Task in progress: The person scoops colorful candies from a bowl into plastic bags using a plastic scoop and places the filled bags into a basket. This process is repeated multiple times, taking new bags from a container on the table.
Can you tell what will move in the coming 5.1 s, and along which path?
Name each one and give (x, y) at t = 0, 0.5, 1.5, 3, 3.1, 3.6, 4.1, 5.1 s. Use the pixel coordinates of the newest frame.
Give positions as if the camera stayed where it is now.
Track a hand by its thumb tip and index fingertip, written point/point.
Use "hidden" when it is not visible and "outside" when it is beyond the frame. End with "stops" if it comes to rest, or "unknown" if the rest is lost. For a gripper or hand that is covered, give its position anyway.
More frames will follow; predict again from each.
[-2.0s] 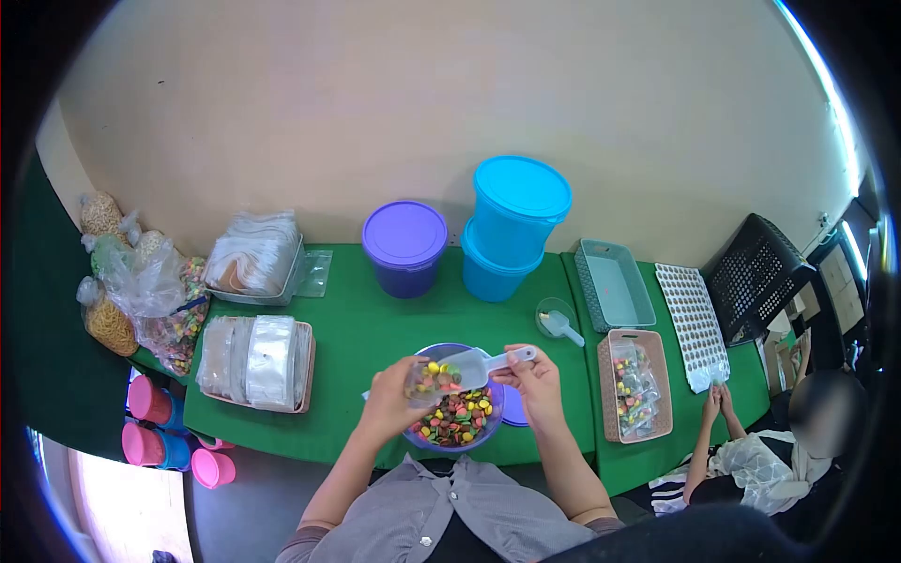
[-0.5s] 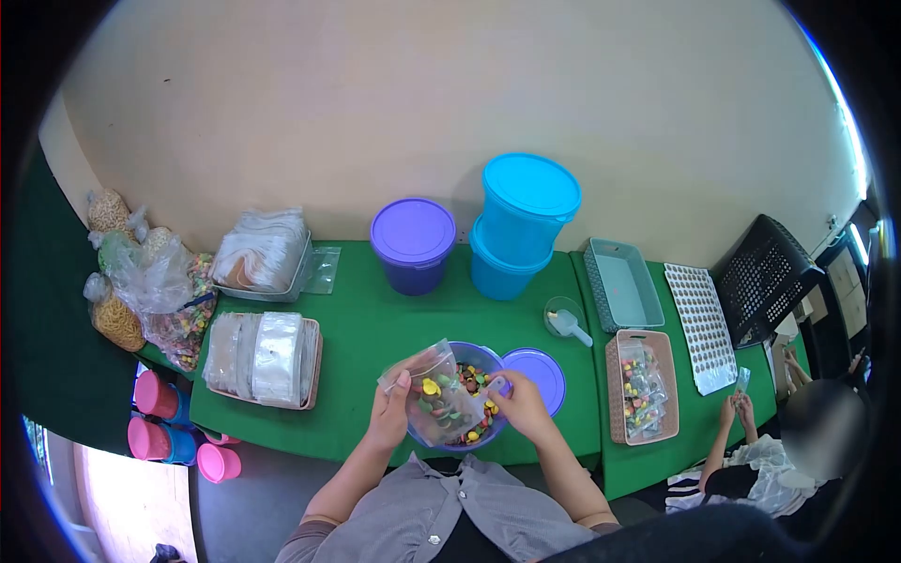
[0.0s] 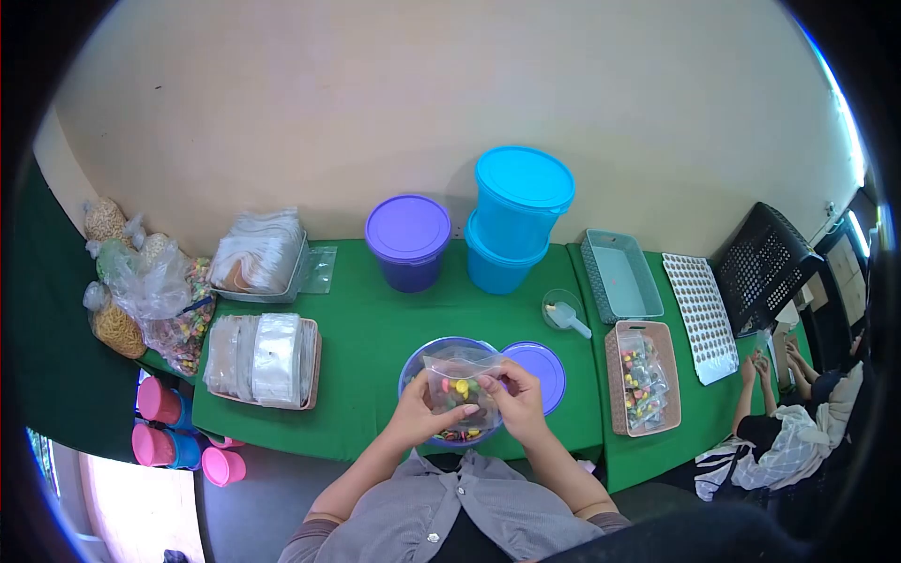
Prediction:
small clear zip bag: (460, 391) (462, 414) (457, 420) (486, 391) (484, 400) (644, 404) hidden hidden
small clear zip bag: hidden hidden hidden hidden hidden hidden (280, 340) (410, 384)
left hand: (466, 402)/(464, 373) (470, 414)/(463, 393) (452, 406)/(453, 405) (458, 376)/(477, 365) (447, 365)/(465, 350) (285, 377)/(262, 359) (274, 370)/(265, 359) (417, 394)/(412, 380)
right hand: (479, 382)/(478, 379) (473, 401)/(470, 392) (468, 404)/(462, 401) (506, 400)/(493, 391) (509, 402)/(501, 396) (616, 372)/(629, 368) (564, 335)/(570, 322) (460, 381)/(461, 364)

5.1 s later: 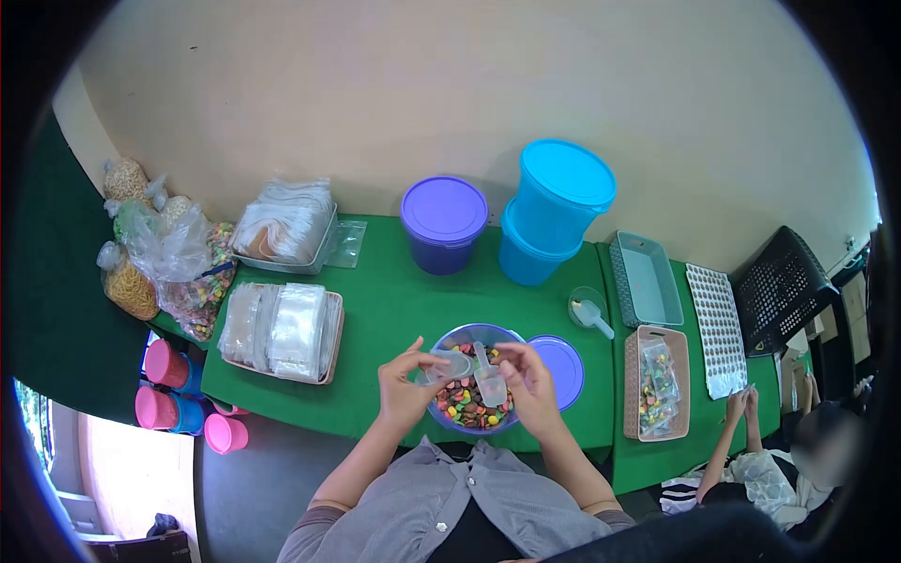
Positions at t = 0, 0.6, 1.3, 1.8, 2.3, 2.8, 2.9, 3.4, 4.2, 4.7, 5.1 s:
clear plastic scoop: (489, 379) (489, 379) (489, 379) (485, 365) (501, 375) (488, 383) (489, 382) (491, 385) (483, 402) (472, 396) (467, 381)
small clear zip bag: (443, 367) (453, 375) (418, 377) (390, 365) (434, 371) (439, 374) (439, 374) stops
left hand: (450, 378)/(447, 364) (476, 392)/(479, 362) (443, 391)/(410, 365) (420, 363)/(394, 349) (453, 371)/(437, 356) (457, 372)/(440, 358) unknown
right hand: (496, 369)/(499, 352) (476, 384)/(481, 379) (464, 378)/(472, 336) (482, 355)/(483, 343) (505, 367)/(507, 362) (495, 383)/(495, 378) (497, 379)/(497, 376) (496, 382)/(497, 379) (492, 402)/(495, 398) (473, 390)/(478, 394) (476, 378)/(477, 386)

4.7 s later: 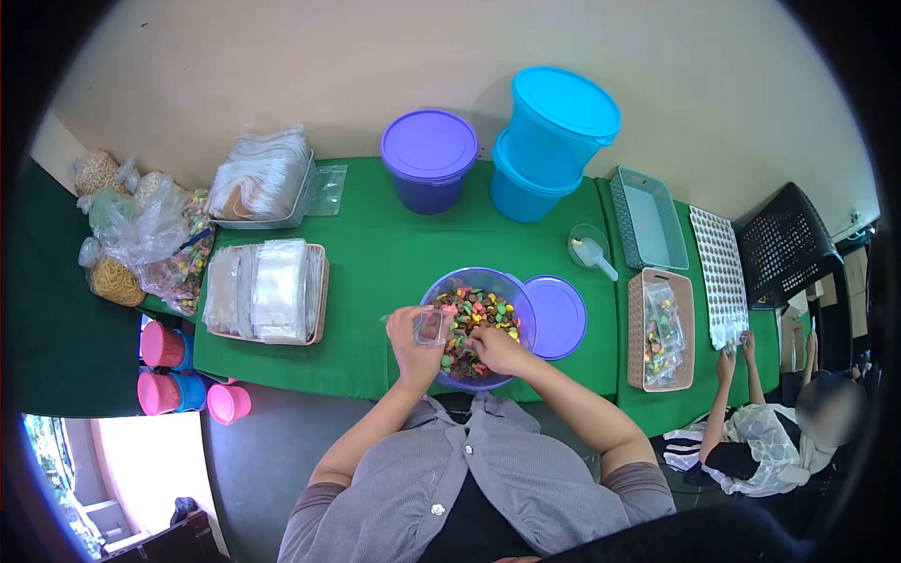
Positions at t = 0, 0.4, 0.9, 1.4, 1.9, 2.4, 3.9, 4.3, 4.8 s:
clear plastic scoop: (469, 346) (463, 330) (477, 317) (490, 307) (527, 310) (528, 311) (551, 317) (485, 297) (495, 299)
small clear zip bag: (429, 328) (424, 331) (378, 317) (402, 313) (469, 325) (492, 324) (450, 286) (405, 296) (387, 299)
left hand: (451, 322)/(430, 310) (440, 322)/(421, 313) (399, 305)/(375, 300) (420, 315)/(400, 291) (492, 341)/(489, 288) (510, 341)/(512, 286) (476, 288)/(431, 238) (400, 282)/(389, 242) (404, 300)/(383, 258)
right hand: (470, 340)/(475, 344) (473, 328)/(474, 335) (487, 308)/(479, 308) (535, 297)/(523, 299) (567, 292)/(560, 293) (549, 301)/(548, 291) (572, 321)/(572, 313) (501, 287)/(498, 286) (527, 282)/(520, 284)

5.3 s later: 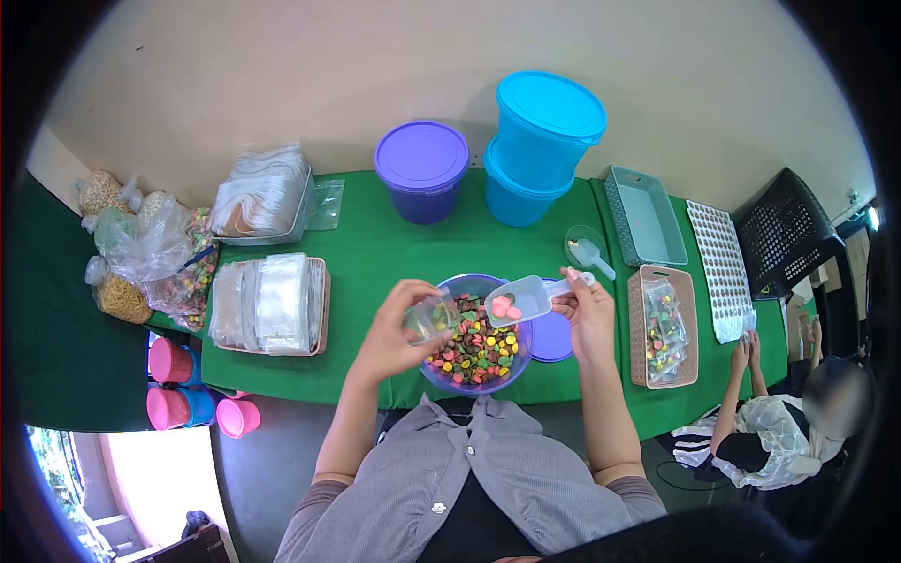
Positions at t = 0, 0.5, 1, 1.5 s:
clear plastic scoop: (527, 298) (537, 339) (492, 349) (505, 307)
small clear zip bag: (431, 318) (463, 332) (434, 324) (478, 346)
left hand: (448, 335)/(435, 293) (480, 347)/(463, 310) (420, 306)/(422, 296) (470, 329)/(473, 320)
right hand: (571, 276)/(558, 277) (566, 365)/(581, 351) (505, 328)/(511, 316) (488, 332)/(484, 326)

